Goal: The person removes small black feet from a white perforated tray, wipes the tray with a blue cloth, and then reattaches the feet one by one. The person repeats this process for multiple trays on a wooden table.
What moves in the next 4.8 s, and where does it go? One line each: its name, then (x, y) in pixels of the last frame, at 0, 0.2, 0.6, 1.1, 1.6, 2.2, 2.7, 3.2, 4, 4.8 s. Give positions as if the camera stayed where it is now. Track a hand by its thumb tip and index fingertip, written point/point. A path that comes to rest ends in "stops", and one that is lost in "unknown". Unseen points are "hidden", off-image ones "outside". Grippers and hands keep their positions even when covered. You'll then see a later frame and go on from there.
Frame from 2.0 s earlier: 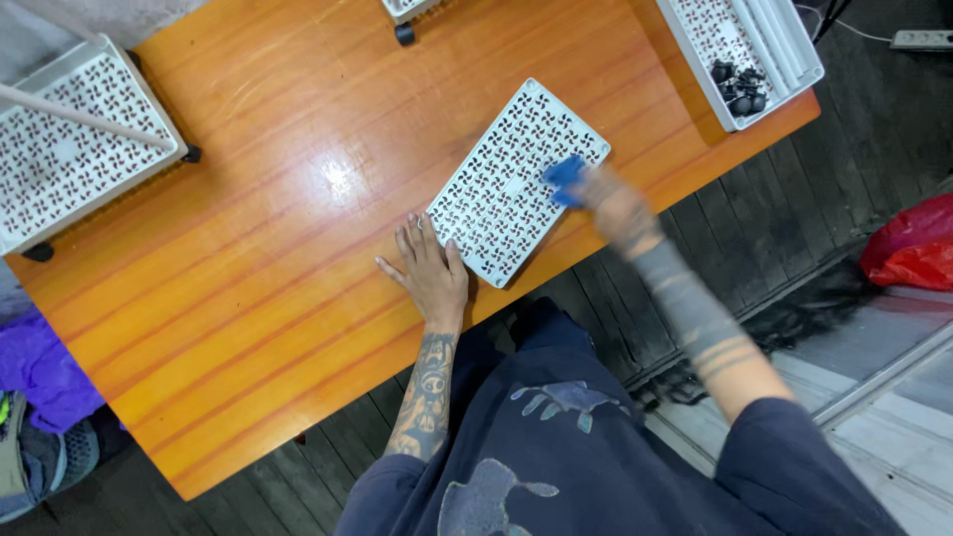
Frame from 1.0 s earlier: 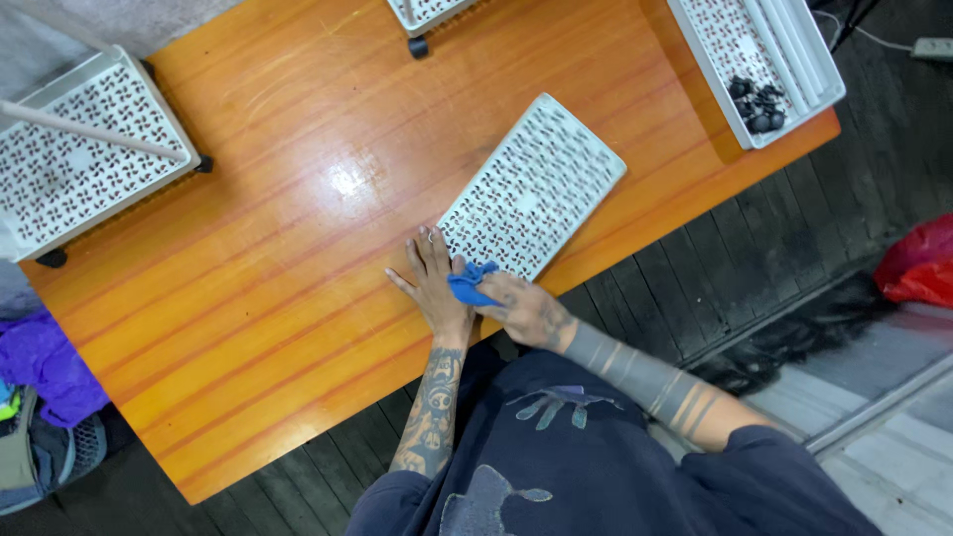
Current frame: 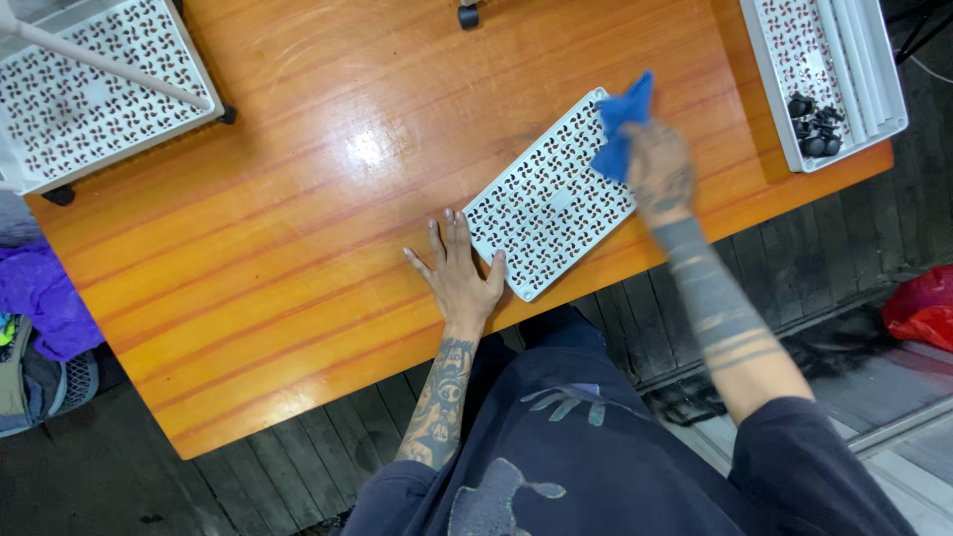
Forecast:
white perforated tray: (560, 197) (562, 194) (560, 195) (560, 197) (559, 200) (581, 166) (611, 117) (574, 144) stops
blue cloth: (622, 127) (477, 243) (587, 96) (608, 82) (558, 127) (676, 83) (537, 202) (664, 44) (658, 27) (518, 237)
left hand: (500, 253)/(455, 214) (496, 255)/(458, 215) (502, 252)/(445, 213) (501, 251)/(444, 211) (501, 253)/(444, 217) (521, 221)/(456, 179) (539, 224)/(518, 197) (509, 225)/(503, 217) (525, 226)/(515, 223) (547, 225)/(545, 206)
right hand: (628, 151)/(617, 141) (502, 256)/(492, 244) (601, 136)/(586, 123) (616, 103)/(595, 84) (571, 144)/(552, 132) (677, 92)/(685, 64) (572, 223)/(547, 199) (680, 31)/(674, 12) (704, 8)/(677, 7) (517, 267)/(521, 217)

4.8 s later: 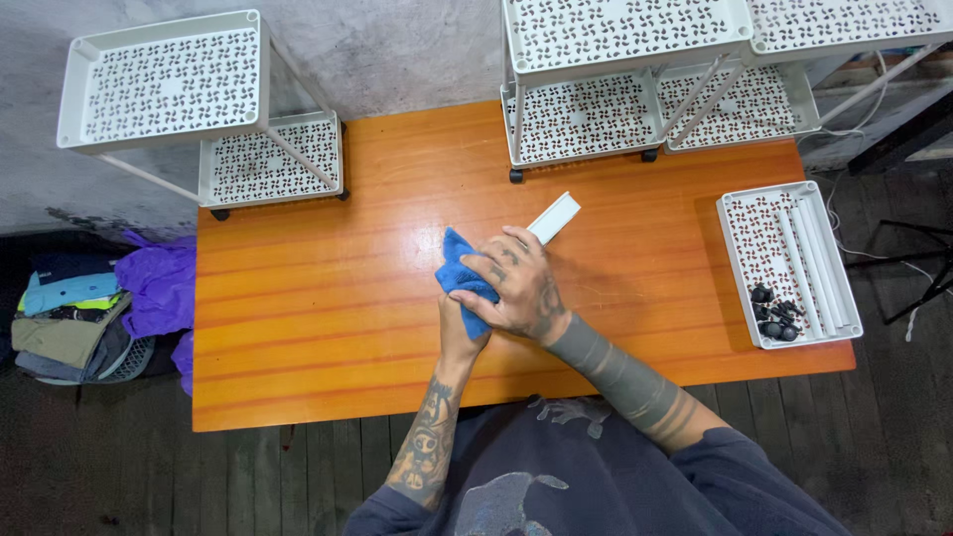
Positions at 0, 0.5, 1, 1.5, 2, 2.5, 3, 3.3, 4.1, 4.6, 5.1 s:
white perforated tray: (530, 241) (532, 244) (539, 249) (522, 272) (510, 285) (544, 255) (539, 262) (531, 272) (532, 274) (525, 274) (507, 277)
blue cloth: (463, 277) (447, 271) (463, 280) (538, 213) (549, 244) (505, 301) (468, 311) (582, 208) (593, 220) (587, 220) (518, 259)
left hand: (498, 290)/(500, 278) (494, 292)/(498, 280) (510, 295)/(501, 287) (516, 303)/(503, 299) (504, 322)/(492, 311) (486, 316)/(480, 300) (478, 324)/(477, 314) (480, 324)/(474, 325) (483, 323)/(478, 321) (484, 316)/(474, 295) (495, 310)/(487, 277)
right hand: (458, 296)/(468, 265) (468, 296)/(461, 279) (478, 279)/(472, 269) (573, 195)/(552, 196) (562, 208)/(548, 228) (500, 269)/(506, 271) (476, 310)/(473, 296) (594, 203)/(589, 198) (617, 195)/(600, 198) (609, 191)/(597, 213) (523, 231)/(519, 223)

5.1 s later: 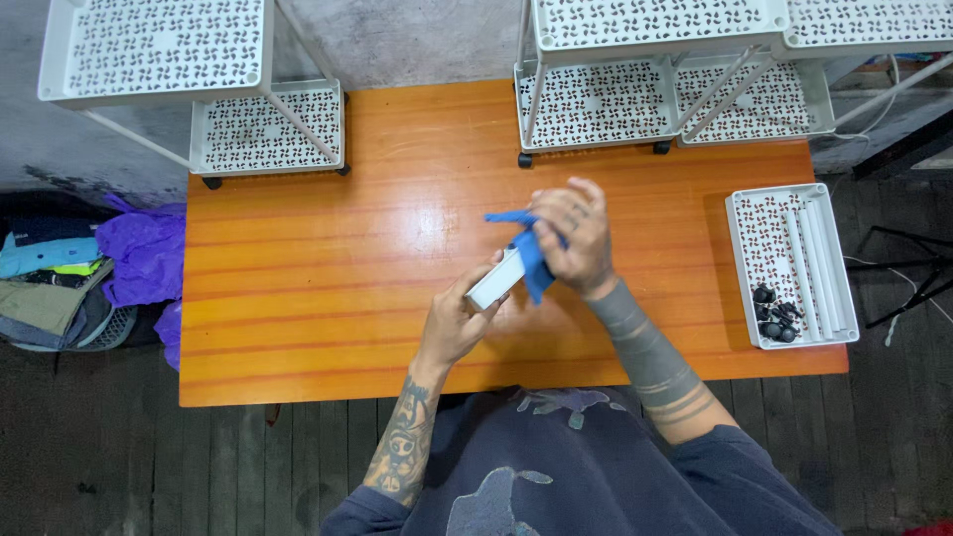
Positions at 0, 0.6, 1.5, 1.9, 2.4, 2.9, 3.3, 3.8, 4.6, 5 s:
white perforated tray: (514, 268) (503, 275) (526, 269) (556, 250) (540, 269) (534, 271) (537, 269) (606, 224) (589, 236) (569, 263)
blue cloth: (529, 250) (513, 243) (517, 271) (481, 328) (586, 209) (591, 225) (604, 215) (550, 256) (522, 267) (626, 226)
left hand: (499, 300)/(494, 266) (485, 311)/(486, 298) (482, 323)/(469, 294) (492, 322)/(486, 297) (492, 316)/(485, 303) (485, 315)/(478, 306) (488, 313)/(474, 282) (564, 285)/(563, 258) (537, 295)/(529, 282) (525, 306)/(520, 285)
right hand: (536, 221)/(532, 213) (520, 236)/(516, 228) (522, 247)/(520, 257) (473, 291)/(476, 281) (592, 210)/(589, 206) (596, 208)/(596, 209) (645, 186)/(627, 201) (544, 272)/(557, 253) (526, 267)/(529, 254) (631, 189)/(611, 214)

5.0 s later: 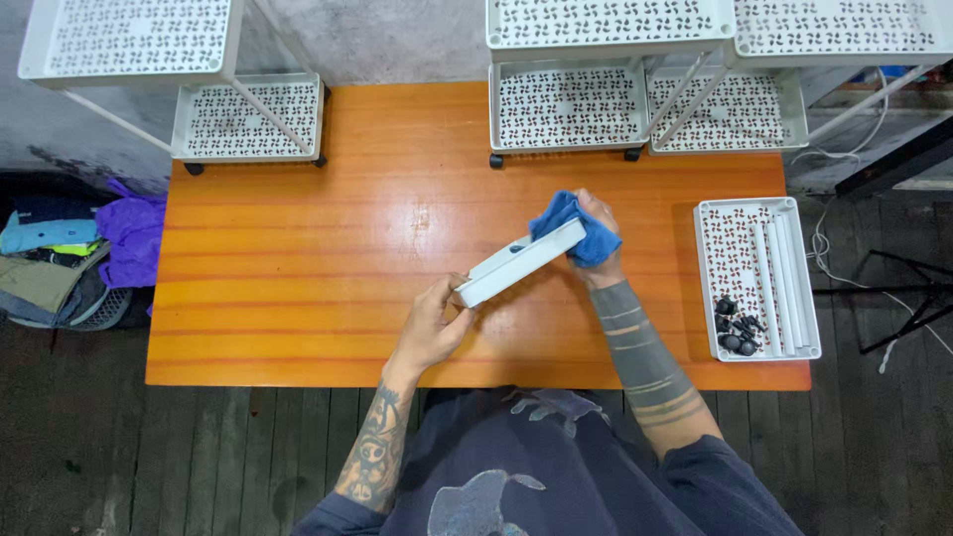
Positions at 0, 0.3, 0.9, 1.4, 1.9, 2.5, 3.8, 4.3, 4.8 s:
white perforated tray: (520, 264) (499, 284) (529, 256) (532, 256) (507, 260) (513, 267) (503, 276) stops
blue cloth: (578, 229) (522, 254) (488, 287) (459, 305) (582, 228) (598, 263) (435, 285) (552, 282) (511, 275)
left hand: (476, 305)/(471, 283) (485, 314)/(472, 282) (475, 312)/(466, 277) (469, 313)/(471, 298) (457, 324)/(473, 305) (449, 333)/(473, 310) (426, 297)/(424, 261) stops
right hand: (583, 192)/(564, 216) (539, 221)/(534, 242) (487, 272)/(488, 260) (462, 290)/(465, 276) (604, 217)/(600, 220) (624, 256)/(618, 258) (442, 316)/(435, 284) (555, 296)/(554, 281) (519, 292)/(515, 280)

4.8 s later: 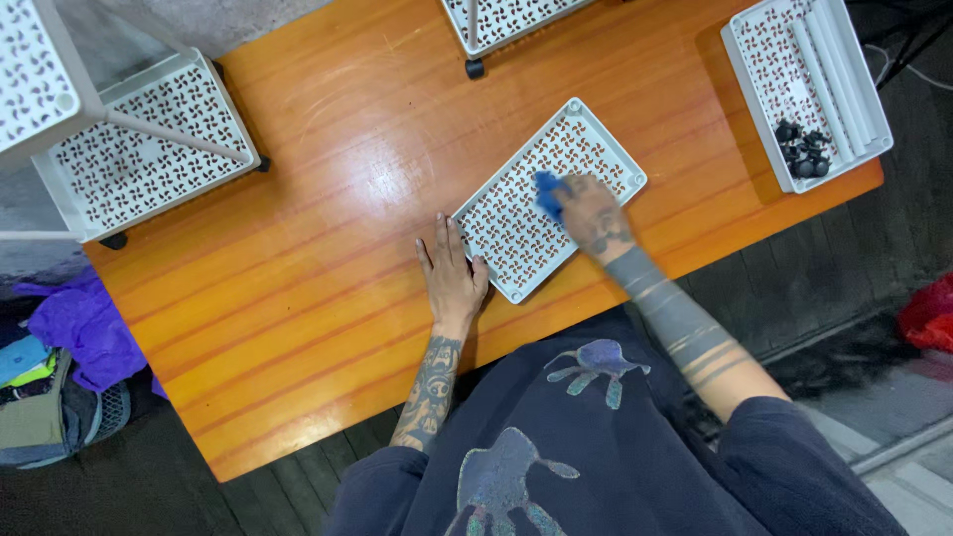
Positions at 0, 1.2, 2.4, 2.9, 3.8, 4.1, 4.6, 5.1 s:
blue cloth: (549, 194) (572, 144) (556, 170) (575, 177) (534, 256) (519, 249) (518, 202) (513, 194)
right hand: (566, 208)/(556, 197) (579, 149)/(578, 129) (559, 194)/(565, 161) (576, 207)/(575, 182) (569, 272)/(546, 259) (532, 281)/(527, 259) (531, 235)/(522, 211) (532, 215)/(517, 201)

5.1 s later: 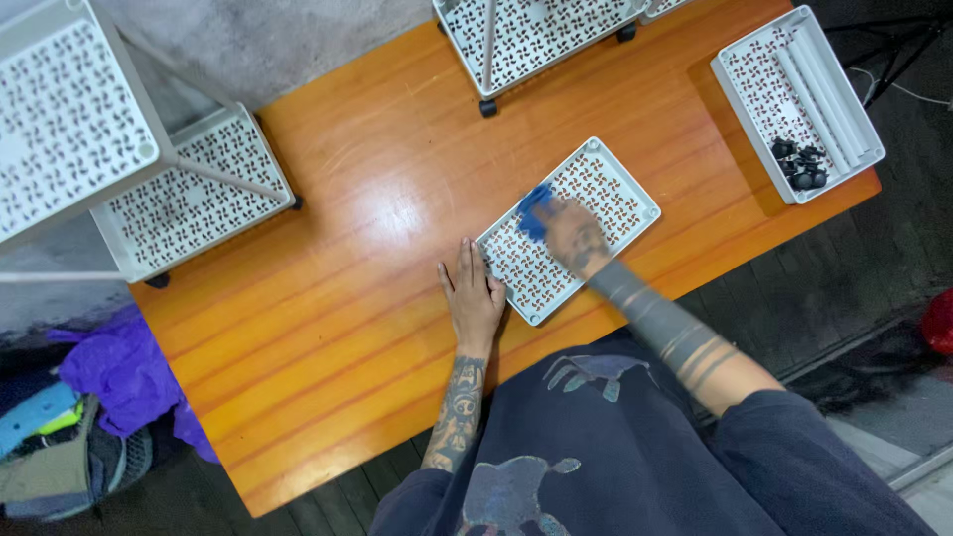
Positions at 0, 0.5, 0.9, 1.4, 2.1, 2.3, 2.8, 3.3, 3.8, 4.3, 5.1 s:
white perforated tray: (564, 232) (536, 231) (532, 223) (533, 232) (541, 229) (543, 238) (528, 247) (528, 261) (522, 282) (505, 273) (505, 273)
blue cloth: (535, 211) (581, 220) (661, 180) (730, 112) (730, 112) (730, 112) (730, 112) (730, 112) (691, 127) (794, 213) (825, 167)
left hand: (490, 279)/(473, 244) (477, 277)/(465, 248) (526, 256)/(519, 232) (675, 223)/(675, 200) (635, 238)/(626, 223) (645, 215)/(625, 192) (578, 187)/(564, 186) (568, 192)/(558, 193) (624, 191)/(618, 172) (742, 205)/(755, 190) (711, 178)/(695, 167)
right hand: (553, 231)/(538, 218) (588, 236)/(586, 212) (662, 182)/(674, 172) (700, 169)/(718, 130) (672, 205)/(669, 195) (641, 171)/(638, 175) (597, 176)/(595, 160) (591, 186)/(590, 171) (674, 140)/(684, 127) (751, 216)/(750, 204) (816, 195)/(805, 157)

